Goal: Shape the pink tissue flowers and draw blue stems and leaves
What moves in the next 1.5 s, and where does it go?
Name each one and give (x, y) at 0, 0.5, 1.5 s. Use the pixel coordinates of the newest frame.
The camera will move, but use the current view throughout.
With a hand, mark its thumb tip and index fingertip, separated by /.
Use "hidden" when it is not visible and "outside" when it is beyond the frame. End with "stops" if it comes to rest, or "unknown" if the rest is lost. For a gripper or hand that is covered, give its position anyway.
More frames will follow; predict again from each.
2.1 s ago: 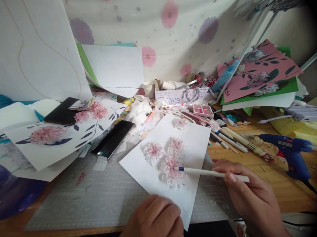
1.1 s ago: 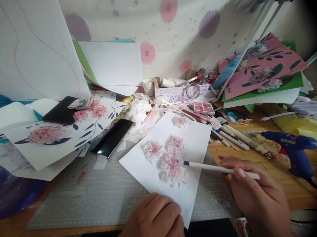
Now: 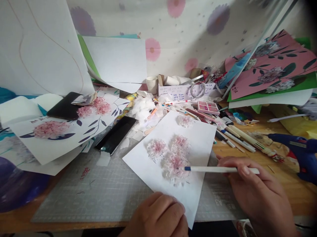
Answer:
white pen with blue tip: (221, 170) (234, 166) (225, 175)
left hand: (174, 214)/(182, 224) (202, 228)/(188, 216) (178, 209)/(188, 214)
right hand: (234, 167)/(225, 168) (247, 162)/(242, 165) (244, 164)/(236, 168)

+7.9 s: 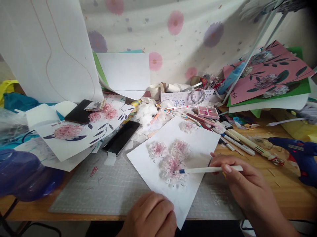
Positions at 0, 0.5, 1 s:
white pen with blue tip: (211, 169) (211, 171) (223, 169)
right hand: (225, 164)/(219, 166) (225, 166)/(219, 168) (235, 159)/(229, 164)

